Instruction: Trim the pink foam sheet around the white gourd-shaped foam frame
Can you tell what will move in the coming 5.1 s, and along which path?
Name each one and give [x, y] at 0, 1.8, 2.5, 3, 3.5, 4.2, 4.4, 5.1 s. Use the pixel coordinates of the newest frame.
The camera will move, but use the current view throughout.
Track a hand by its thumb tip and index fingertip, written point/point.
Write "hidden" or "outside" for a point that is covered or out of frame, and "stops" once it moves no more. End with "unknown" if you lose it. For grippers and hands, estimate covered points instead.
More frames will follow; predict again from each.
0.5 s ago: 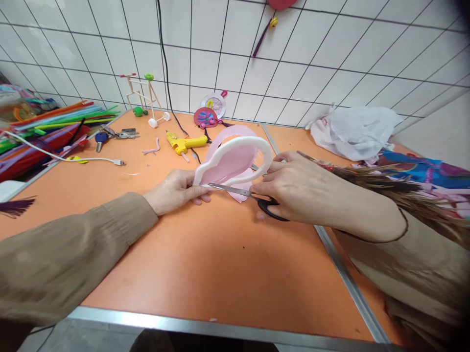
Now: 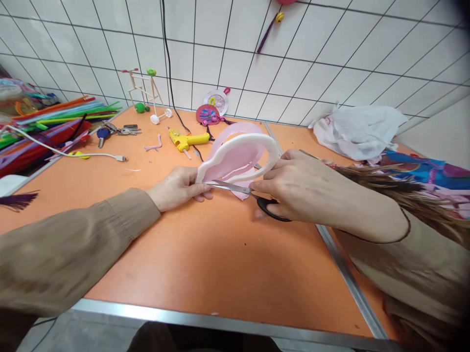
pink foam sheet: [238, 154] [239, 158] [239, 157] [243, 160] stops
right hand: [262, 197]/[268, 200] [267, 188]/[261, 194] [270, 192]/[270, 198] [277, 190]/[268, 196] [279, 192]/[276, 204] [276, 193]/[278, 206] [277, 193]/[278, 205] [278, 195]/[266, 202]

